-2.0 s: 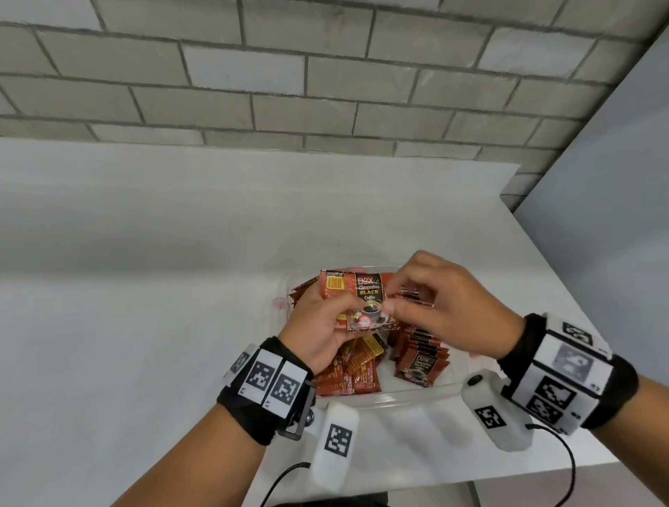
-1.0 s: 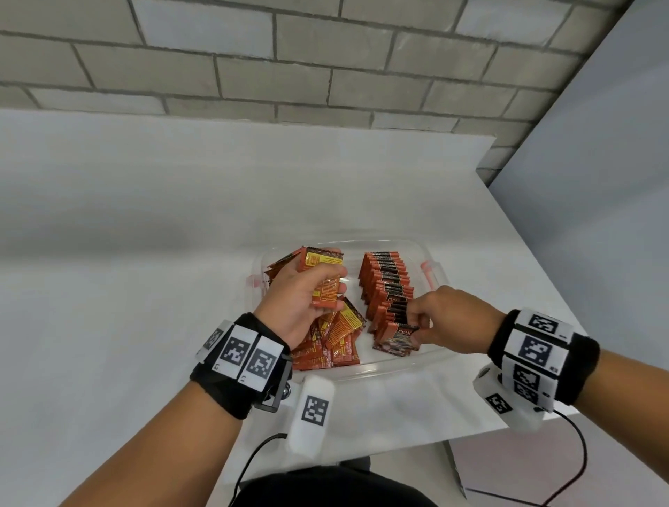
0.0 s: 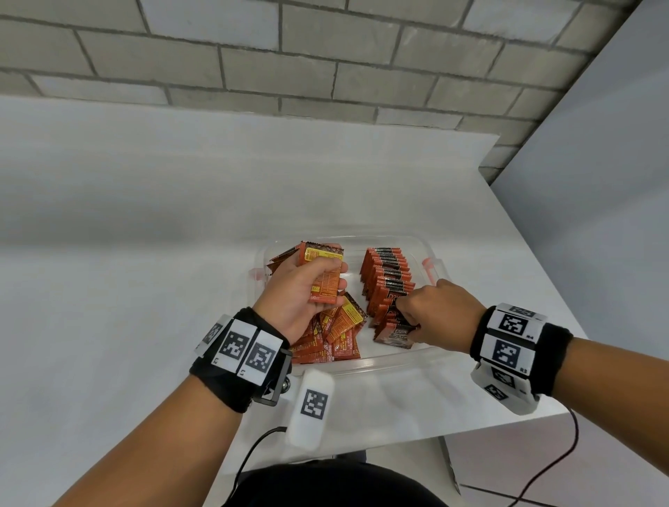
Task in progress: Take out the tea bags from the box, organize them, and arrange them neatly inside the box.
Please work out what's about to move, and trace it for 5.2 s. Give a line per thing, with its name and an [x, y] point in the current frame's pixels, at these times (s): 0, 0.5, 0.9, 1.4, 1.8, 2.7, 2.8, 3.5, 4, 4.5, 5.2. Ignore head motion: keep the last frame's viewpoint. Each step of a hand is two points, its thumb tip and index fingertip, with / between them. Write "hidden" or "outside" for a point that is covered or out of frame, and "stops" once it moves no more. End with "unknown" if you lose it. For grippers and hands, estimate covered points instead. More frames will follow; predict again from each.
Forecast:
red and black coffee sachet: [322, 273] [327, 279] [359, 265] [364, 272] [400, 299] [397, 329] [396, 328] [397, 331] hidden hidden hidden
left hand: [340, 259]/[342, 255] [330, 264]/[336, 254] [363, 257]/[369, 249] [357, 260]/[370, 244] [381, 255]/[382, 257] [384, 266]/[378, 272] [383, 266]/[377, 271] [387, 265]/[379, 270] [388, 267]/[386, 272] [391, 267]/[396, 277] [393, 267]/[393, 274]
right hand: [406, 327]/[413, 317] [397, 315]/[413, 306] [370, 261]/[376, 254] [378, 255]/[375, 234] [407, 289]/[402, 282] [413, 325]/[425, 325] [411, 322]/[418, 321] [404, 334]/[418, 318] [426, 293]/[423, 282] [416, 307]/[409, 302] [414, 307]/[407, 302]

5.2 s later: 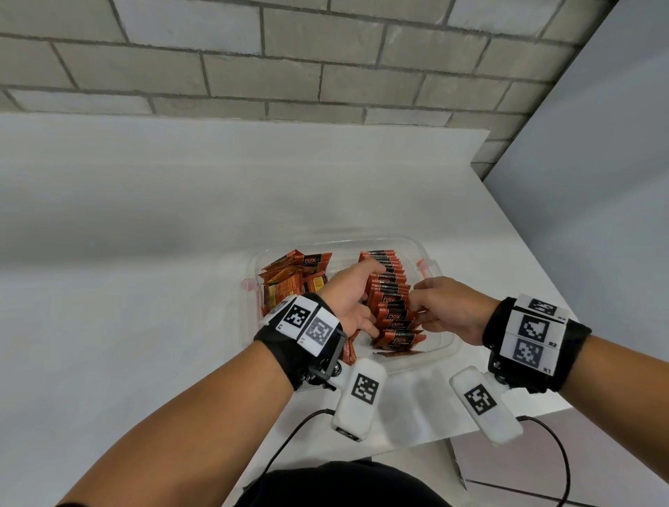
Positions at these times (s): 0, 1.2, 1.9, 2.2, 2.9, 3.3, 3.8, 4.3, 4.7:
bunch of orange-red sachets: hidden hidden [315, 316] [325, 303] [323, 253] [328, 272] [334, 289] [343, 309] [342, 282]
left hand: [387, 271]/[387, 277] [255, 298]/[246, 281] [255, 294]/[246, 280] [254, 295]/[246, 280] [338, 248]/[347, 239] [336, 265]/[357, 263] [338, 275]/[362, 276] [347, 291]/[361, 268] [340, 275]/[337, 251]
right hand: [410, 311]/[403, 306] [291, 315]/[300, 303] [315, 316]/[307, 295] [338, 302]/[327, 281] [347, 253]/[329, 237] [335, 269]/[343, 217] [383, 231]/[370, 207] [370, 233]/[359, 224] [364, 267]/[357, 252]

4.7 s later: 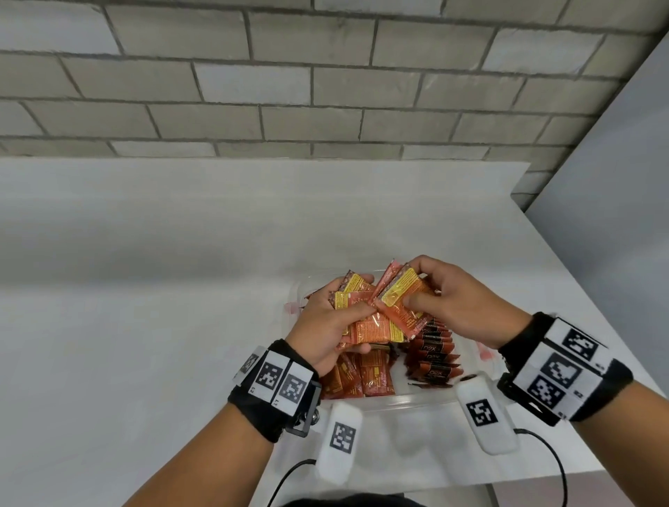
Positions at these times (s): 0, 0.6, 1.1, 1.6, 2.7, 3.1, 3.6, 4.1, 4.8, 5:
bunch of orange-red sachets: [378, 310] [382, 296] [378, 287] [393, 290] [378, 311] [381, 317] [383, 312] [383, 304] [357, 297] [367, 303]
red and black coffee sachet: hidden hidden hidden hidden hidden hidden hidden hidden [385, 299] [399, 308]
left hand: [376, 303]/[374, 280] [356, 296]/[364, 268] [354, 280]/[352, 256] [365, 286]/[370, 262] [387, 306]/[401, 294] [393, 306]/[405, 295] [352, 270]/[391, 263] [383, 295]/[401, 285] [382, 307]/[392, 285] [395, 314]/[398, 275]
right hand: [400, 296]/[393, 282] [413, 286]/[398, 275] [403, 283]/[392, 279] [411, 285]/[397, 276] [377, 308]/[383, 247] [371, 348]/[355, 252] [368, 356]/[355, 257] [367, 333]/[371, 252] [394, 320]/[388, 297] [402, 298]/[389, 265]

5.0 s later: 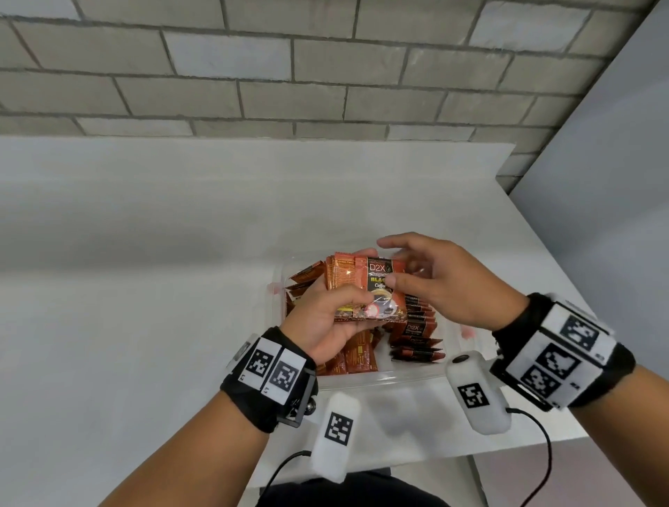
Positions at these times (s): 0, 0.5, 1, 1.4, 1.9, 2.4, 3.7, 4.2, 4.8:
bunch of orange-red sachets: [348, 284] [317, 290] [319, 295] [318, 295] [324, 295] [348, 306] [330, 279] [322, 291] [323, 294]
red and black coffee sachet: [380, 289] [425, 341] [416, 347] [416, 352] [417, 355] hidden hidden hidden hidden
red and black coffee sachet: hidden hidden hidden hidden hidden [365, 309] [375, 285] [427, 344] [417, 353]
left hand: [376, 294]/[380, 255] [330, 280]/[338, 268] [332, 283]/[339, 273] [332, 282]/[340, 273] [335, 281]/[349, 279] [372, 300]/[371, 270] [367, 295]/[361, 248] [339, 282]/[347, 266] [338, 285]/[344, 263]
right hand: [383, 279]/[371, 245] [433, 333]/[426, 330] [432, 342]/[427, 341] [429, 341]/[428, 341] [427, 356]/[432, 345] [399, 294]/[397, 276] [382, 281]/[379, 258] [430, 338]/[419, 341] [429, 345]/[424, 343]

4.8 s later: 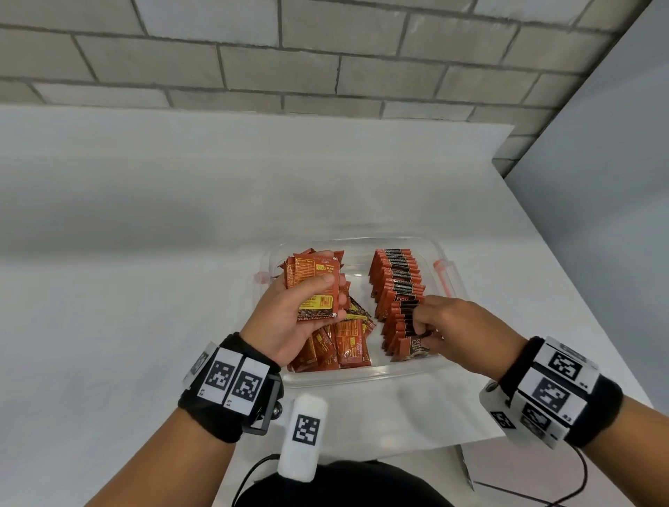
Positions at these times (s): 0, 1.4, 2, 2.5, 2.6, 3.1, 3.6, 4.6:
bunch of orange-red sachets: [315, 286] [340, 283] [346, 279] [347, 274] [350, 278] [334, 288] [337, 291] [345, 291]
red and black coffee sachet: hidden [396, 254] [387, 285] [395, 282] [400, 285] [422, 343] [412, 351] [414, 352]
left hand: [331, 277]/[337, 253] [364, 262]/[375, 258] [388, 293]/[386, 251] [384, 294]/[387, 248] [390, 296]/[389, 248] [358, 278]/[362, 257] [361, 280]/[364, 263] [366, 279]/[368, 267]
right hand: [424, 337]/[419, 335] [390, 268]/[408, 260] [389, 278]/[395, 240] [404, 276]/[400, 243] [411, 287]/[409, 268] [426, 338]/[405, 337] [422, 348]/[423, 348] [431, 344]/[430, 348]

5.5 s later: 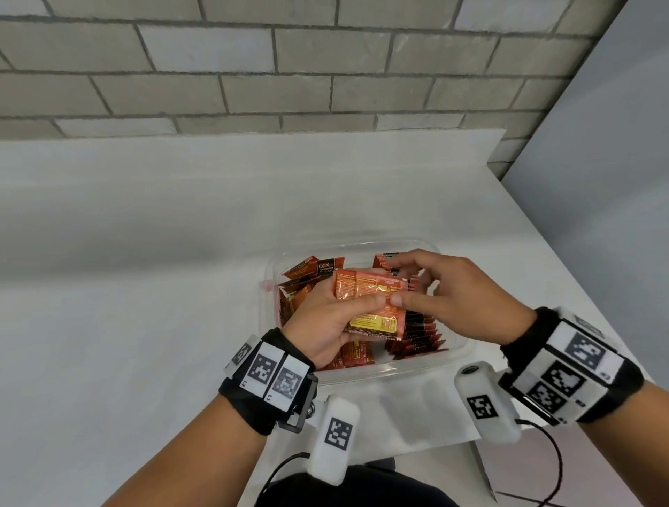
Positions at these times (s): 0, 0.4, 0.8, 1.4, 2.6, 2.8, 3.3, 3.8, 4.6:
bunch of orange-red sachets: [359, 303] [327, 280] [328, 275] [343, 274] [334, 287] [333, 288] [336, 291] [347, 294] [375, 302]
red and black coffee sachet: [378, 306] [365, 302] [366, 291] [395, 273] [416, 348] [414, 349] [416, 351] hidden hidden
left hand: [385, 299]/[387, 274] [353, 270]/[358, 270] [354, 274]/[357, 258] [376, 279]/[377, 257] [356, 268]/[358, 266] [354, 269]/[359, 266] [352, 273]/[355, 271] [359, 278]/[363, 270] [384, 287]/[397, 282]
right hand: [389, 297]/[383, 268] [385, 302]/[390, 301] [376, 319]/[382, 301] [398, 277]/[389, 262] [433, 338]/[428, 343] [432, 340]/[426, 346] [434, 340]/[428, 345] [437, 284]/[428, 277] [405, 253]/[417, 272]

